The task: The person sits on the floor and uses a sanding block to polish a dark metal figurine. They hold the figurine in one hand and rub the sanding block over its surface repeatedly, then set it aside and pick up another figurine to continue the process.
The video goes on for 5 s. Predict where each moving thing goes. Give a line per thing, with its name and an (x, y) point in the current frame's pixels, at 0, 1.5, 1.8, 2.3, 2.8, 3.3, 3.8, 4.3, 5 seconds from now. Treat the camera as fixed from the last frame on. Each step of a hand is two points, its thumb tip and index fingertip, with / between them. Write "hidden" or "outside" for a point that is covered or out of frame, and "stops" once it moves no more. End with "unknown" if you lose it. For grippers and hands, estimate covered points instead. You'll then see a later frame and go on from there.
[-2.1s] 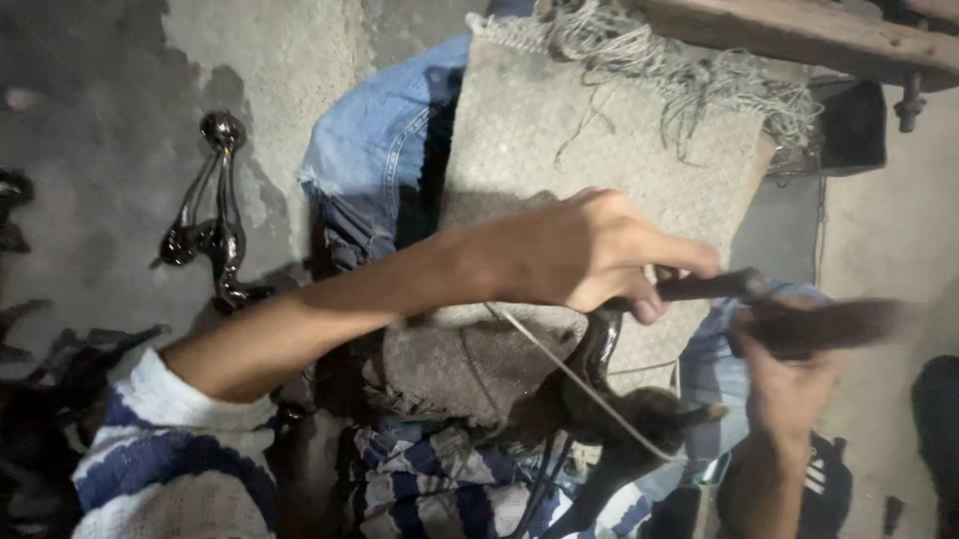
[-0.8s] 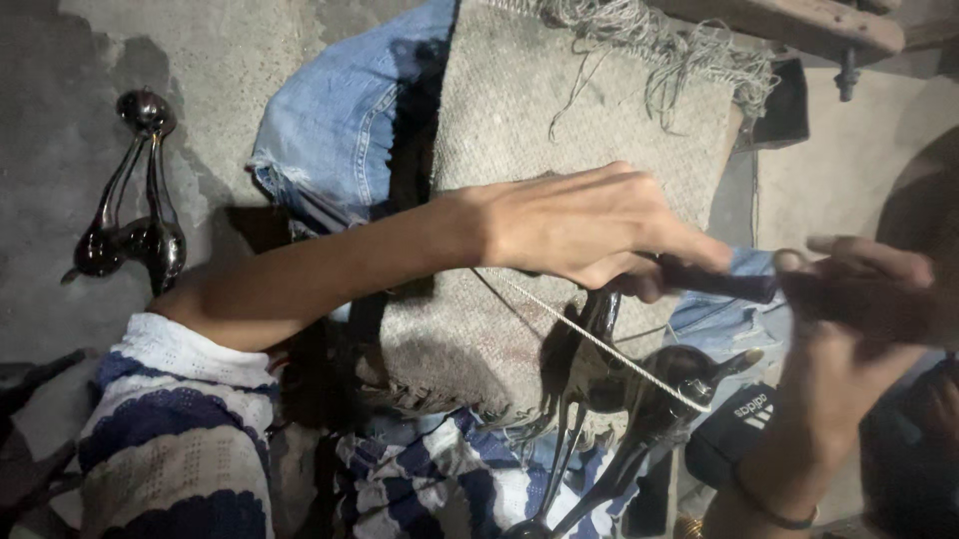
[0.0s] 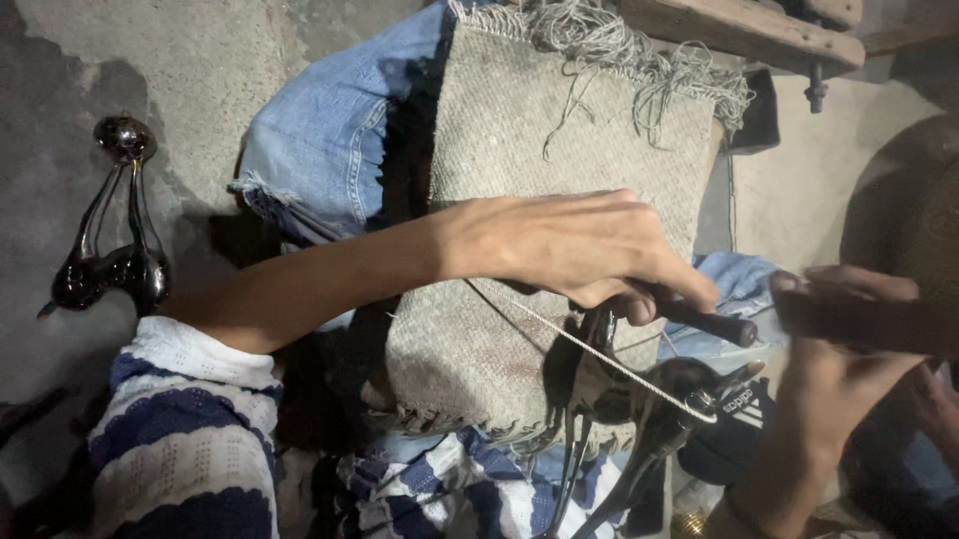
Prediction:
dark metal chisel: (692, 316) (750, 253) (750, 255) (742, 253) (727, 248) (716, 242) (710, 244) (752, 138) (772, 208)
wooden striking block: (866, 322) outside (913, 235) outside outside (839, 229) (869, 208) (921, 265) outside
left hand: (652, 300)/(718, 306) (680, 229)/(768, 242) (674, 219)/(772, 236) (668, 219)/(765, 240) (661, 240)/(740, 242) (633, 214)/(722, 222) (640, 230)/(709, 240) (727, 186)/(766, 136) (696, 207)/(783, 201)
right hand: (787, 287)/(818, 271) (889, 145)/(954, 105) (871, 180)/(918, 137) (885, 149)/(934, 136) (862, 154)/(910, 105) (781, 183)/(830, 126) (802, 141)/(838, 108) (822, 249)/(853, 237) outside

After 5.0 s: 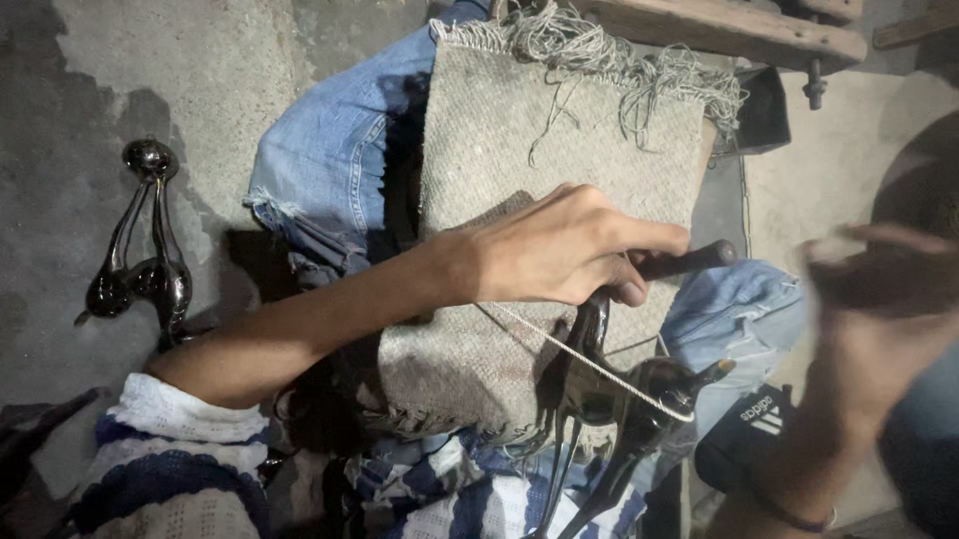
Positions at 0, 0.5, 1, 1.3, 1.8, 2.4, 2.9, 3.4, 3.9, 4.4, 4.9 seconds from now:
dark metal chisel: (677, 262) (657, 277) (652, 292) (652, 280) (644, 286) (645, 288) (639, 302) (625, 301) (618, 299) (618, 304) (612, 305)
wooden striking block: (892, 281) (815, 263) (815, 288) (872, 266) (883, 259) (875, 239) (873, 254) (787, 293) (782, 290) (797, 310) (824, 303)
left hand: (616, 261)/(685, 256) (601, 260)/(688, 252) (601, 268)/(679, 280) (614, 270)/(681, 272) (599, 266)/(659, 283) (594, 267)/(660, 279) (576, 261)/(618, 291) (582, 267)/(648, 290) (583, 263)/(647, 295) (583, 270)/(638, 294) (567, 263)/(631, 295)
right hand: (867, 258)/(877, 250) (801, 253)/(826, 197) (812, 274)/(842, 231) (816, 277)/(833, 246) (834, 245)/(841, 230) (868, 219)/(853, 183) (812, 261)/(827, 214) (807, 272)/(838, 220) (791, 268)/(821, 226) (803, 250)/(825, 236) (784, 256)/(808, 224)

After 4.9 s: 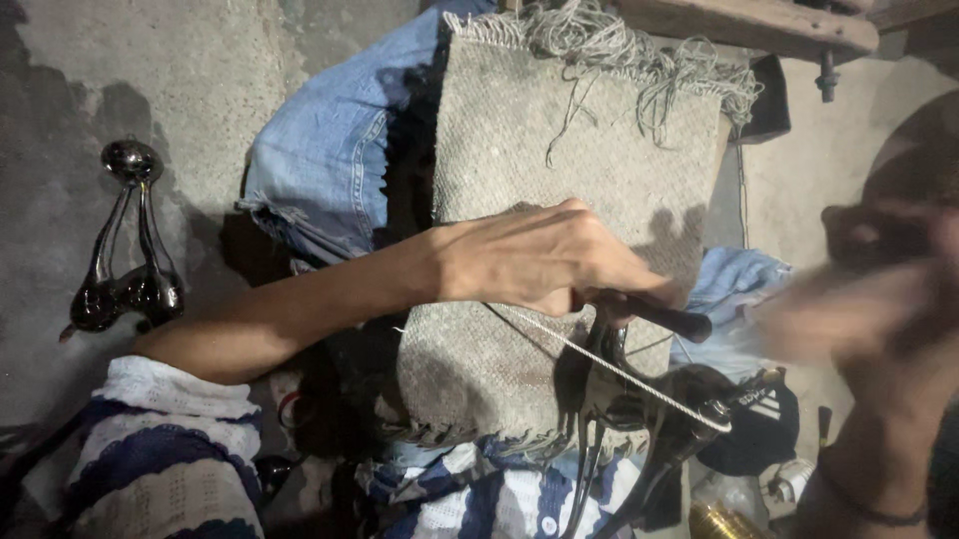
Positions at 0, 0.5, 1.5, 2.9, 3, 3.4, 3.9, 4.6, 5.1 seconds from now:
dark metal chisel: (652, 311) (652, 312) (654, 311) (743, 309) (740, 315) (731, 314) (726, 317) (683, 302) (671, 303)
wooden striking block: (854, 307) (819, 292) (927, 280) (890, 323) outside (922, 299) outside (841, 292) (831, 282)
left hand: (605, 271)/(671, 302) (599, 278)/(673, 305) (596, 275)/(658, 311) (714, 317)/(727, 311) (717, 319)/(740, 316) (705, 300)/(736, 316) (687, 302)/(741, 312) (647, 285)/(703, 298) (633, 285)/(691, 296)
right hand: (816, 263)/(838, 234) (812, 273)/(852, 227) (843, 264)/(845, 232) (851, 325)/(894, 289) (885, 303)/(950, 276) (875, 284)/(914, 260) (925, 267)/(949, 236) (848, 272)/(878, 225) (865, 312)/(857, 254)

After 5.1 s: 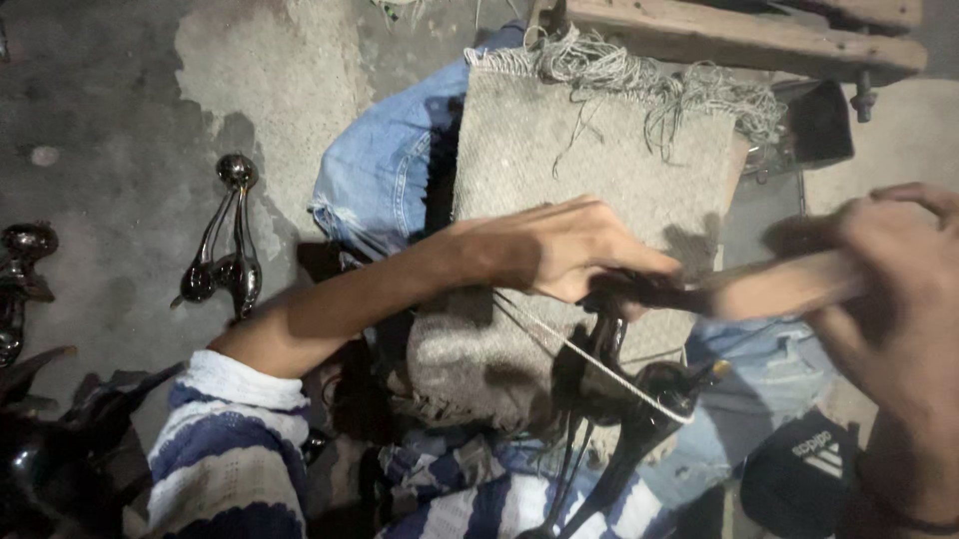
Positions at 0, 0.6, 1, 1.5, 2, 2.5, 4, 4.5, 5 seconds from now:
dark metal chisel: (653, 295) (654, 303) (650, 294) (641, 301) (638, 310) (632, 299) (613, 295) (604, 289) (655, 234)
wooden striking block: (794, 283) (891, 267) (827, 263) (811, 289) (750, 315) (837, 267) (755, 268) (757, 272) (874, 307)
left hand: (622, 278)/(670, 289) (619, 288)/(664, 300) (617, 291)/(657, 284) (604, 282)/(654, 292) (606, 281)/(647, 301) (604, 290)/(653, 303) (579, 275)/(629, 292) (570, 268)/(625, 284) (630, 263)/(678, 231)
right hand: (827, 311)/(811, 257) (788, 276)/(802, 226) (777, 274)/(787, 225) (822, 251)/(830, 205) (768, 245)/(778, 207) (851, 244)/(852, 235) (770, 257)/(756, 206) (782, 256)/(791, 215) (784, 298)/(808, 291)

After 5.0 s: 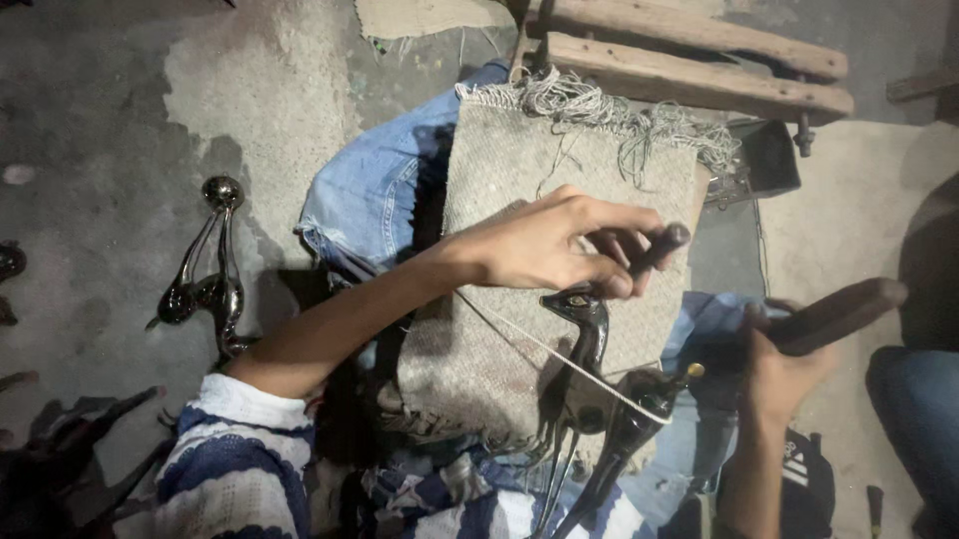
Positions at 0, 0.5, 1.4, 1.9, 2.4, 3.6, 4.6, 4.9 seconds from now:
dark metal chisel: (647, 258) (637, 263) (632, 254) (633, 249) (631, 257) (631, 256) (627, 256) (623, 257)
wooden striking block: (824, 319) (866, 274) (884, 220) (826, 203) (769, 217) (874, 174) (753, 225) (811, 208)
left hand: (627, 281)/(666, 255) (616, 285)/(646, 263) (612, 284)/(643, 234) (610, 276)/(636, 222) (607, 285)/(637, 244) (611, 278)/(641, 231) (608, 272)/(639, 246) (602, 274)/(632, 257)
right hand: (751, 313)/(770, 306) (769, 286)/(784, 278) (776, 240)/(803, 221) (768, 233)/(802, 198) (752, 274)/(765, 204) (814, 254)/(833, 175) (781, 262)/(786, 185) (772, 262)/(782, 184)

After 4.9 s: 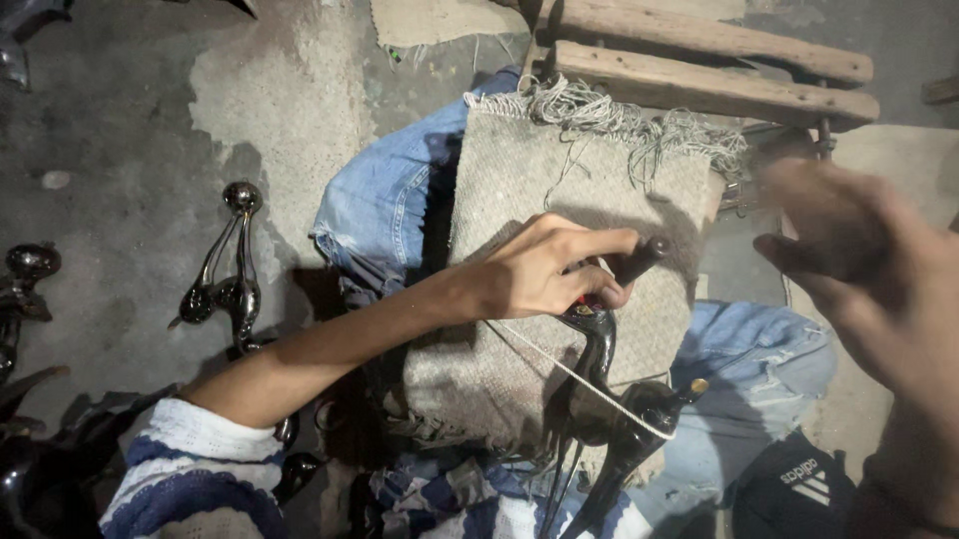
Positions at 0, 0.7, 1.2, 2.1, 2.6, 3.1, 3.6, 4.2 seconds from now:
dark metal chisel: (632, 265) (629, 266) (626, 266) (620, 265) (619, 266) stops
wooden striking block: (827, 217) (775, 229) (757, 244) (803, 211) (817, 229) (837, 208) (854, 203) (731, 247)
left hand: (611, 282)/(641, 265) (607, 280)/(626, 274) (606, 276)/(630, 268) (599, 283)/(624, 264) (598, 280)/(622, 262) (594, 274)/(625, 256) (592, 283)/(617, 272) (592, 282)/(610, 263)
right hand: (787, 271)/(796, 192) (791, 290)/(772, 211) (804, 286)/(790, 219) (786, 274)/(791, 226) (811, 281)/(807, 203) (810, 271)/(809, 214) (807, 283)/(793, 240) (773, 274)/(778, 238)

